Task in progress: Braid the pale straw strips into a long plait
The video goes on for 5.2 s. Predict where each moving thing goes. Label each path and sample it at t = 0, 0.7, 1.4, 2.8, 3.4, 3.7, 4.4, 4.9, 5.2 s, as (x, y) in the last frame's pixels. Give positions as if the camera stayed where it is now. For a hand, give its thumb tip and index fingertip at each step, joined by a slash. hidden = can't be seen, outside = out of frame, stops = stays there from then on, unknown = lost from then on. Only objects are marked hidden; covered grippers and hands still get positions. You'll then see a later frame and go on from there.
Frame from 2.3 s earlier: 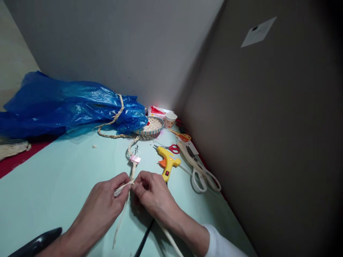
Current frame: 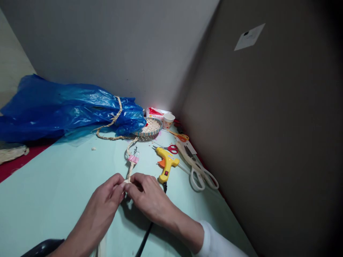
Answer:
pale straw plait with loose strands: (128, 179) (130, 179) (129, 177) (137, 178) (137, 178) (134, 179) (134, 178) stops
left hand: (131, 183)/(122, 195) (123, 186)/(124, 195) (117, 199)/(130, 194) (141, 179)/(135, 177) (139, 182)/(136, 182) (137, 181)/(130, 178) (137, 179)/(128, 175) (137, 178)/(127, 174) (137, 178)/(127, 177)
right hand: (128, 186)/(130, 194) (131, 183)/(135, 198) (129, 182)/(120, 188) (140, 183)/(136, 186) (137, 183)/(139, 180) (135, 186)/(137, 182) (136, 185)/(138, 186) (136, 180)/(137, 190) (136, 182)/(135, 194)

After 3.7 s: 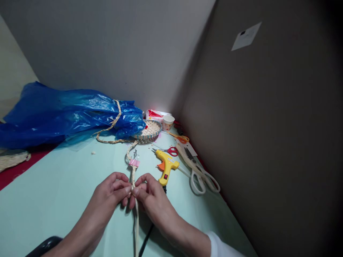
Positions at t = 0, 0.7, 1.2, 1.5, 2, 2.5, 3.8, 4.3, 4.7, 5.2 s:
right hand: (134, 190)/(136, 186) (134, 189)/(136, 191) (134, 184)/(135, 194) (134, 186)/(133, 199) (137, 185)/(133, 196) (139, 186)/(136, 198) (136, 193)/(134, 203) (142, 202)/(136, 204) (125, 216)/(123, 215) (128, 190)/(127, 198)

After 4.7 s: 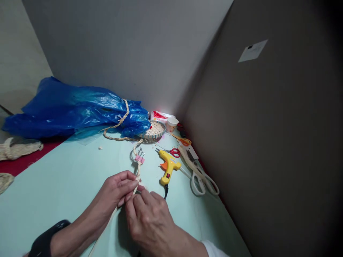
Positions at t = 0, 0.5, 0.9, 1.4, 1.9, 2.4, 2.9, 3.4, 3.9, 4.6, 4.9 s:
pale straw plait with loose strands: (137, 178) (133, 179) (132, 180) (133, 182) (131, 180) (134, 177) (137, 179) (136, 182) (136, 183) (134, 184) (133, 184)
left hand: (142, 180)/(135, 185) (138, 180)/(133, 177) (134, 180)/(133, 174) (136, 187)/(129, 203) (133, 195)/(135, 208) (139, 197)/(136, 207) (142, 184)/(136, 190) (142, 186)/(132, 194) (141, 189)/(131, 193) (139, 187)/(132, 190) (138, 189)/(134, 189)
right hand: (130, 208)/(128, 208) (133, 185)/(132, 192) (136, 183)/(134, 198) (138, 186)/(145, 198) (134, 182)/(131, 197) (135, 182)/(132, 192) (136, 179)/(135, 186) (139, 187)/(139, 184) (142, 201)/(138, 198) (126, 210)/(130, 205) (133, 189)/(130, 194)

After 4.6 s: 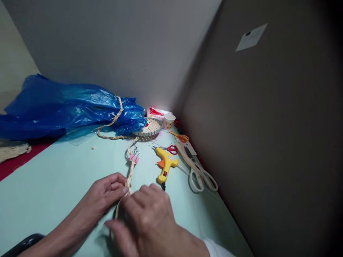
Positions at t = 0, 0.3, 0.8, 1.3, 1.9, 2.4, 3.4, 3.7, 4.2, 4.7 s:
left hand: (133, 187)/(127, 190) (132, 189)/(129, 189) (128, 187)/(126, 186) (126, 204)/(125, 215) (123, 192)/(126, 196) (137, 191)/(134, 192) (131, 192)/(127, 194) (134, 192)/(128, 195) (132, 195)/(130, 197) (133, 195)/(128, 201)
right hand: (118, 212)/(124, 205) (127, 189)/(124, 194) (130, 191)/(126, 202) (129, 190)/(121, 198) (125, 189)/(126, 194) (134, 194)/(127, 193) unknown

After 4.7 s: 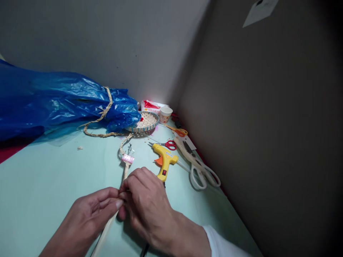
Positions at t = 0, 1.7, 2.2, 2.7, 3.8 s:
pale straw plait with loose strands: (124, 181) hidden (121, 176) (118, 185) (121, 188)
wide pale straw strip: (185, 153) (186, 146) (120, 218) (122, 220) (128, 224)
right hand: (124, 197)/(122, 197) (188, 147)/(185, 149) (142, 219)/(144, 204) (154, 211)/(146, 211) (124, 193)/(126, 195)

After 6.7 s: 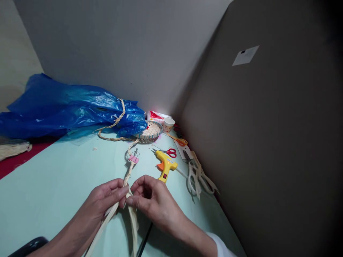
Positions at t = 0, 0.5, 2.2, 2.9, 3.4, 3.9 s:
wide pale straw strip: (133, 221) (141, 219) (113, 206) (126, 201) (126, 204) (128, 199)
left hand: (134, 194)/(123, 199) (132, 194)/(121, 199) (129, 207)/(125, 185) unknown
right hand: (121, 200)/(132, 194) (134, 196)/(137, 194) (110, 202)/(112, 199) (120, 195)/(129, 195) (124, 192)/(131, 190) (131, 191)/(133, 190)

